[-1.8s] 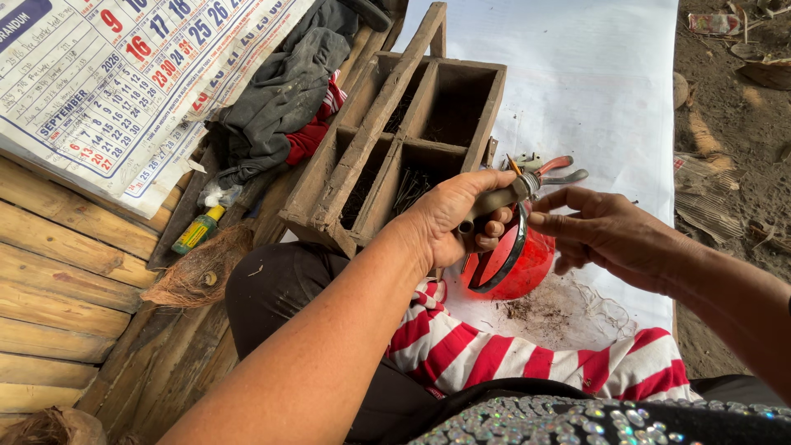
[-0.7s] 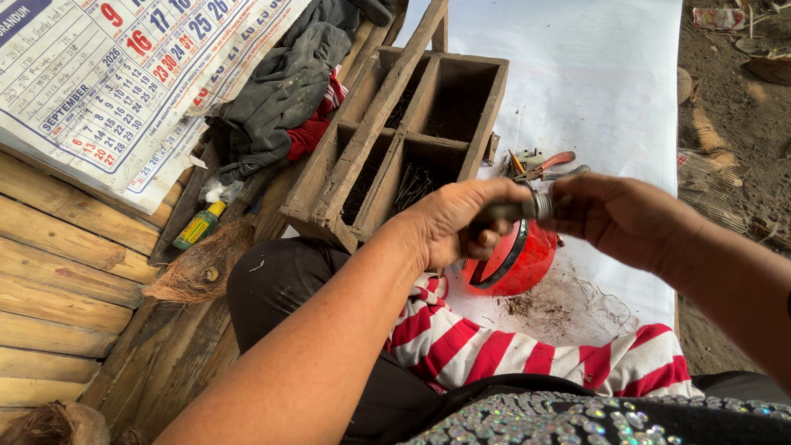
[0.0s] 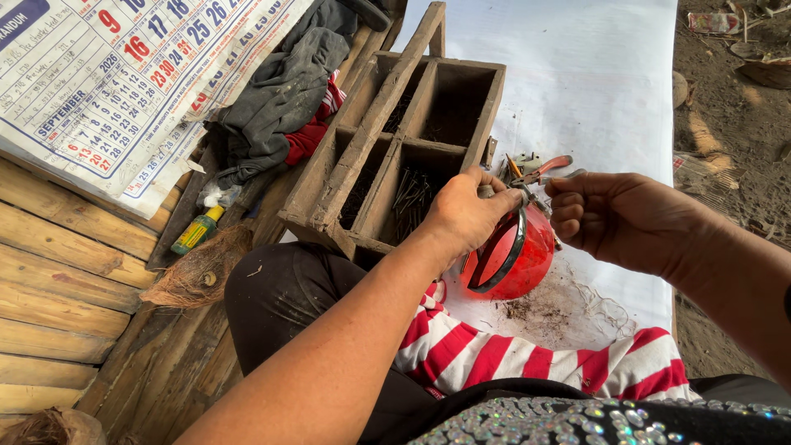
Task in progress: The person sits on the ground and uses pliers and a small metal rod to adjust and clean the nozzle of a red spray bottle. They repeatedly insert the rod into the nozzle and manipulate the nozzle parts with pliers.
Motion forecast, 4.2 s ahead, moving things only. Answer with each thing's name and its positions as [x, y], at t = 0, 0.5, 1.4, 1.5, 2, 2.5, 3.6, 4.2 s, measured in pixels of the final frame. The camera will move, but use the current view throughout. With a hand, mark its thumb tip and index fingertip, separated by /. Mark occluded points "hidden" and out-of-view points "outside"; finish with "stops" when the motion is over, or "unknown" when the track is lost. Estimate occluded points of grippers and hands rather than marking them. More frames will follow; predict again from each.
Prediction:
brass faucet: [502, 194] [499, 182] [502, 221] [499, 207] [506, 193] [510, 203] [523, 201] [514, 183]
left hand: [526, 189]/[509, 192] [518, 173]/[511, 179] [513, 217]/[498, 220] [511, 202]/[505, 205] [518, 207]/[507, 187] [527, 219]/[510, 206] [534, 204]/[519, 196] [527, 186]/[513, 177]
right hand: [566, 179]/[556, 187] [543, 196]/[531, 207] [565, 186]/[559, 191] [560, 190]/[553, 197] [548, 198]/[535, 201] [536, 212]/[533, 207] [558, 199]/[548, 209] [560, 206]/[554, 212]

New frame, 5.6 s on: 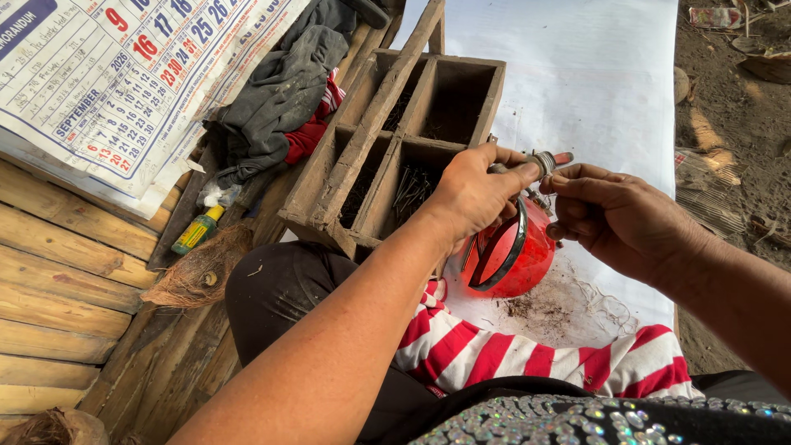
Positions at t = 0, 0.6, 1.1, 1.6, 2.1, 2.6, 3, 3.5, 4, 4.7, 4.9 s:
brass faucet: [519, 169] [520, 224] [509, 194] [498, 190] [513, 201] [508, 203] [507, 196] [503, 198] [513, 188] [503, 189] [498, 191]
strip of white thread seal tape: hidden [542, 182] [536, 210] [534, 200] hidden hidden hidden hidden hidden [545, 176] [550, 176]
left hand: [536, 171]/[526, 170] [533, 210]/[518, 218] [513, 175]/[505, 197] [506, 167]/[501, 187] [521, 181]/[514, 199] [512, 190]/[504, 204] [506, 179]/[503, 201] [506, 175]/[502, 198] [536, 195]/[514, 198] [497, 153]/[529, 187] [508, 147]/[511, 182]
right hand: [561, 178]/[550, 190] [563, 173]/[545, 181] [550, 201]/[537, 210] [550, 190]/[528, 209] [560, 191]/[565, 203] [550, 178]/[545, 189] [557, 179]/[542, 188] [549, 196]/[536, 199] [548, 188]/[536, 197] [562, 176]/[574, 196] [571, 165]/[557, 177]

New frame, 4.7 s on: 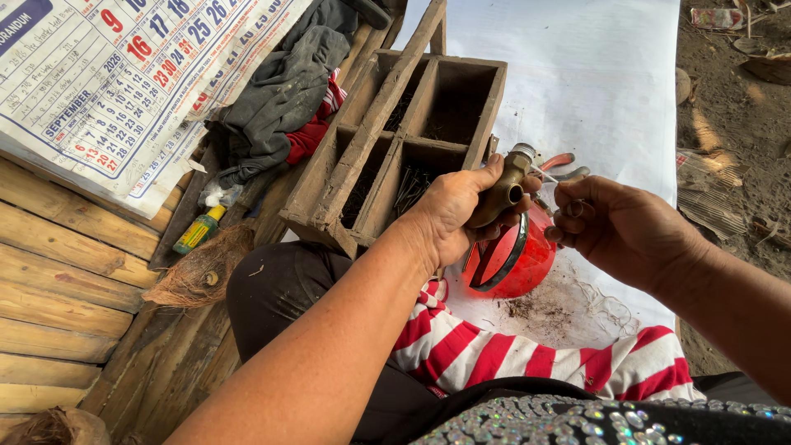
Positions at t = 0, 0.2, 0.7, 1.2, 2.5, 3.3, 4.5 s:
strip of white thread seal tape: [546, 177] [552, 177] [566, 176] [561, 171] [558, 176] [570, 184] [547, 185]
left hand: [498, 153]/[531, 187] [510, 148]/[513, 183] [530, 168]/[526, 183] [513, 156]/[536, 173] [507, 155]/[531, 178] [513, 177]/[519, 193] [520, 176]/[519, 180]
right hand: [564, 176]/[575, 196] [573, 166]/[559, 178] [586, 148]/[573, 154] [587, 158]/[573, 161] [579, 173]/[569, 173] [585, 157]/[564, 165] [553, 183]/[546, 196]

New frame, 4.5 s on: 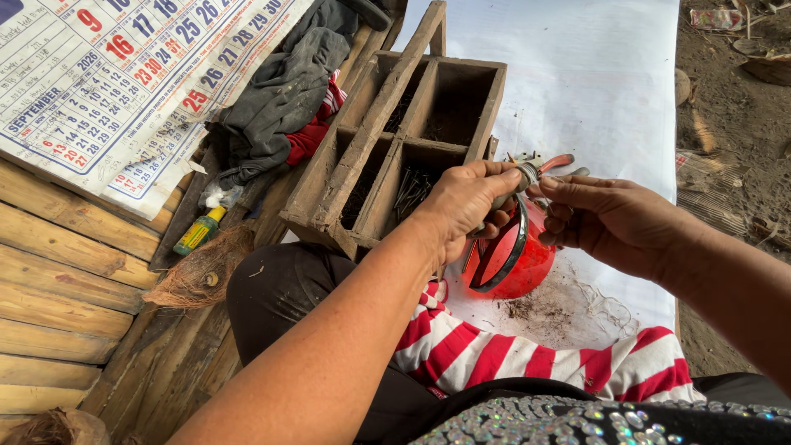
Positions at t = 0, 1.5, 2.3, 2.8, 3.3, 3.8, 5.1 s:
brass faucet: [513, 183] [511, 193] [519, 195] [524, 209] [550, 246] [552, 271] [548, 237]
strip of white thread seal tape: [545, 183] [551, 210] [550, 222] [571, 217] [593, 242] hidden [600, 281]
left hand: [517, 174]/[517, 179] [512, 181]/[509, 196] [538, 209]/[526, 196] [524, 178]/[545, 197] [564, 227]/[563, 245] [568, 291]/[554, 276] [570, 245]/[551, 237]
right hand: [551, 181]/[544, 194] [562, 190]/[543, 199] [558, 201]/[555, 210] [581, 201]/[572, 211] [597, 220]/[586, 231] [596, 230]/[583, 236] [581, 245]/[578, 257]

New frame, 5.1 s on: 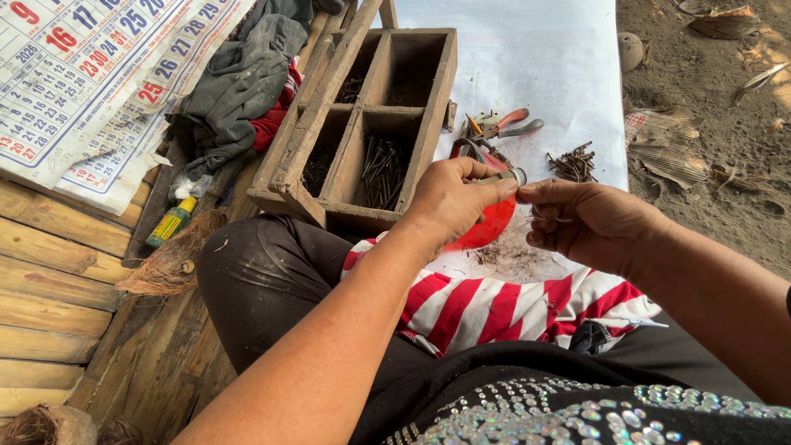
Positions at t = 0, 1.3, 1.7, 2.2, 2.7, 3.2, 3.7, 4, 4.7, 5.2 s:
brass faucet: [497, 182] [479, 152] [478, 149] [483, 156] [480, 158] [479, 154] [485, 154] [488, 153] [489, 149] [495, 155]
strip of white thread seal tape: [551, 219] [526, 180] hidden hidden hidden hidden hidden hidden hidden hidden
left hand: [515, 183]/[502, 183] [488, 166]/[477, 159] [484, 153]/[476, 152] [488, 162]/[479, 158] [488, 163]/[479, 158] [486, 171]/[484, 145] [493, 175]/[494, 139] [497, 175]/[497, 143] [496, 158]/[494, 132] [502, 177]/[498, 142]
right hand: [531, 188]/[529, 199] [512, 153]/[508, 161] [542, 238]/[528, 223] [573, 234]/[558, 217] [535, 185]/[532, 190] [529, 179]/[528, 184] [514, 156]/[503, 165] [516, 157]/[510, 165] [518, 149]/[518, 152] [526, 159]/[517, 163]

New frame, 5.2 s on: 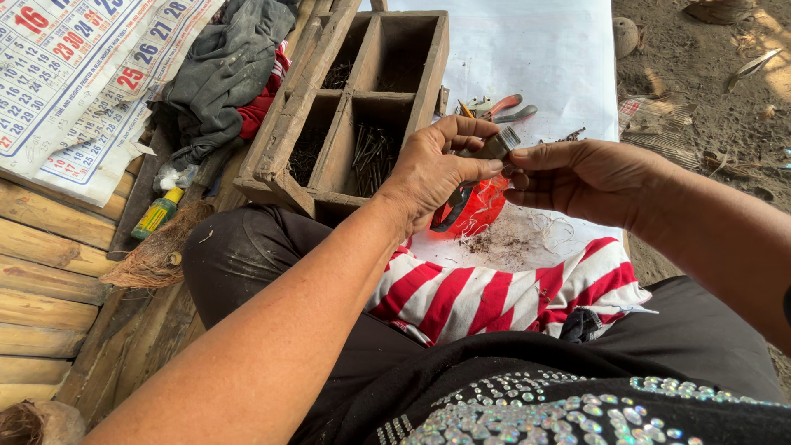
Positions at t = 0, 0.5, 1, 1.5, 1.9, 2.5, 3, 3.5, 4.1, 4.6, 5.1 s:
brass faucet: [492, 148] [496, 151] [495, 152] [494, 152] [496, 151] [499, 160] [503, 158] [506, 148] [492, 166] [486, 167] [498, 159]
left hand: [498, 171]/[494, 135] [503, 176]/[506, 137] [505, 168]/[499, 138] [506, 165]/[497, 138] [507, 168]/[500, 136] [507, 180]/[506, 147] [511, 182]/[508, 149] [518, 169]/[516, 135] [497, 148]/[510, 161] [490, 148]/[498, 163] [508, 157]/[509, 153]
right hand: [523, 152]/[514, 157] [523, 158]/[523, 160] [526, 151]/[518, 153] [535, 147]/[526, 148] [525, 156]/[522, 161] [528, 163]/[522, 165] [531, 162]/[524, 166] [531, 150]/[533, 152] stops

